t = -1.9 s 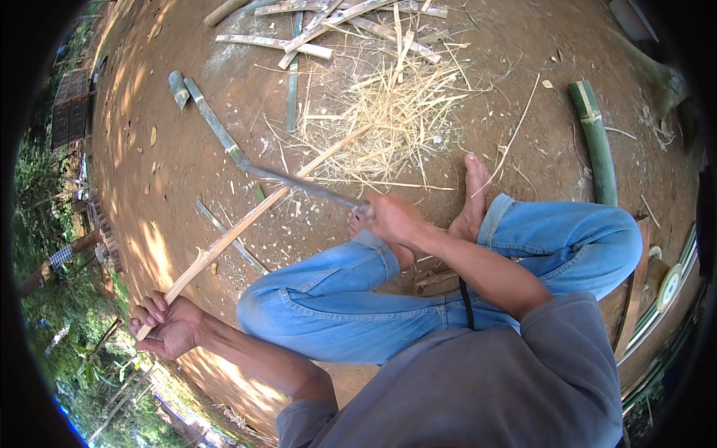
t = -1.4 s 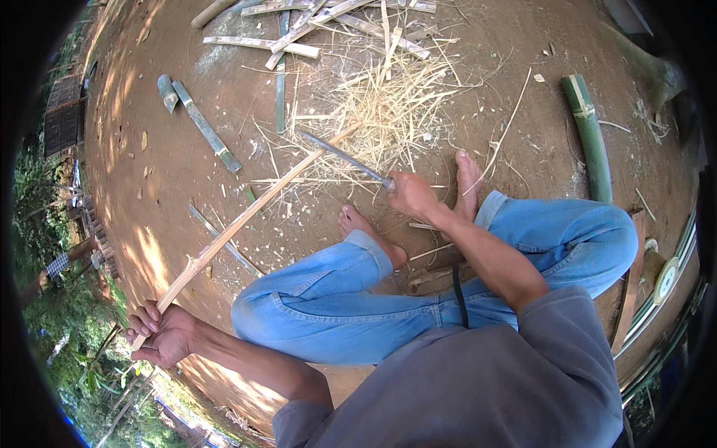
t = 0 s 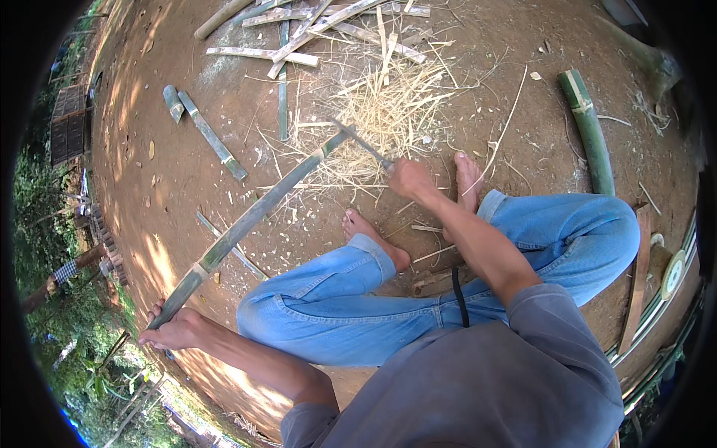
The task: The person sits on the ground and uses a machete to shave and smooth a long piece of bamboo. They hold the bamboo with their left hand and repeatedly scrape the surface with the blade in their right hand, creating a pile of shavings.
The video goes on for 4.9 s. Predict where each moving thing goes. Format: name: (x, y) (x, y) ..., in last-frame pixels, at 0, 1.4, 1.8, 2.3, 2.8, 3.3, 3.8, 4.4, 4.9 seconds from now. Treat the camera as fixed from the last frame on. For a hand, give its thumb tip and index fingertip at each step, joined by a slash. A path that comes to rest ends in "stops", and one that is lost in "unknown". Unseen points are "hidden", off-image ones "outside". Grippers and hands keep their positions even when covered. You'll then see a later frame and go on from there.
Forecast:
machete: (366, 147) (381, 135) (361, 159) (349, 173) (351, 163) (367, 151) (337, 174) (326, 170) (344, 164)
left hand: (139, 342)/(150, 322) (134, 337)/(134, 315) (114, 321)/(128, 309) (140, 339)/(153, 324) (141, 336)/(152, 322) (143, 343)/(156, 322) (151, 346)/(160, 322) (151, 336)/(154, 313) (150, 338)/(157, 313)
right hand: (392, 175)/(395, 176) (409, 161)/(417, 168) (386, 189)/(393, 192) (381, 207)/(384, 202) (387, 198)/(388, 193) (396, 180)/(401, 179) (382, 193)/(386, 189) (365, 203)/(369, 196) (391, 180)/(395, 177)

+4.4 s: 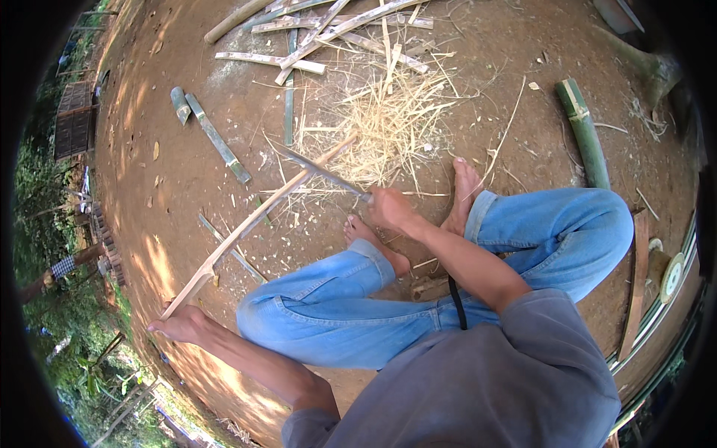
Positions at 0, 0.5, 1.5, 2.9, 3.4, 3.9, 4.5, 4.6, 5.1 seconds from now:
machete: (329, 175) (347, 170) (360, 159) (330, 172) (349, 166) (335, 168) (327, 180) (343, 162) (347, 157)
left hand: (149, 330)/(153, 307) (148, 331)/(156, 307) (146, 326)/(162, 321) (156, 329)/(161, 316) (154, 330)/(160, 323) (152, 324)/(159, 312) stops
right hand: (367, 207)/(370, 201) (392, 186)/(396, 184) (392, 182)/(396, 181) (370, 202)/(373, 196) (388, 185)/(392, 183) (378, 189)/(380, 186) (372, 194)/(374, 189) (377, 188)/(379, 183) (379, 189)/(382, 184)

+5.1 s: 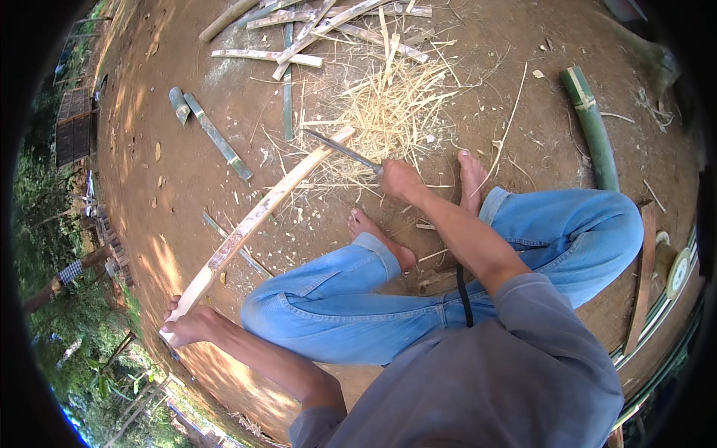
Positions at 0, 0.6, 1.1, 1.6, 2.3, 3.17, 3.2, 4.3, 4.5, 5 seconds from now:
machete: (346, 151) (349, 157) (374, 149) (354, 145) (366, 148) (370, 144) (364, 150) (353, 165) (359, 161) (382, 147)
left hand: (162, 329)/(170, 321) (162, 330)/(169, 321) (160, 330)/(167, 320) (162, 341)/(167, 320) (160, 347)/(167, 324) (158, 355)/(165, 327) (158, 355)/(165, 328) (159, 348)/(159, 331) (160, 348)/(159, 332) (159, 339)/(160, 323)
right hand: (380, 183)/(383, 178) (384, 173)/(390, 172) (396, 174)/(401, 173) (382, 178)/(386, 175) (393, 176)/(397, 174) (399, 173)/(401, 171) (400, 174)/(402, 173) (389, 195)/(392, 189) (401, 186)/(402, 182) (404, 178)/(408, 179)

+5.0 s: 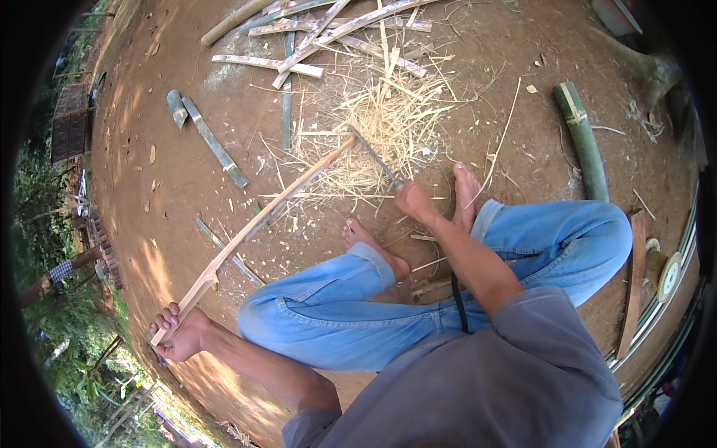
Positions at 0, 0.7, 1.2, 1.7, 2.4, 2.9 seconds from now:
machete: (378, 159) (323, 203) (347, 182) (388, 162) (355, 169) (353, 171)
left hand: (153, 344)/(154, 327) (144, 346)/(147, 325) (148, 346)/(151, 332) (139, 338)/(142, 322) (135, 343)/(138, 312) (129, 338)/(141, 308)
right hand: (398, 190)/(402, 191) (371, 222)/(377, 218) (385, 212)/(386, 208) (406, 193)/(411, 193) (384, 201)/(389, 199) (384, 204)/(388, 202)

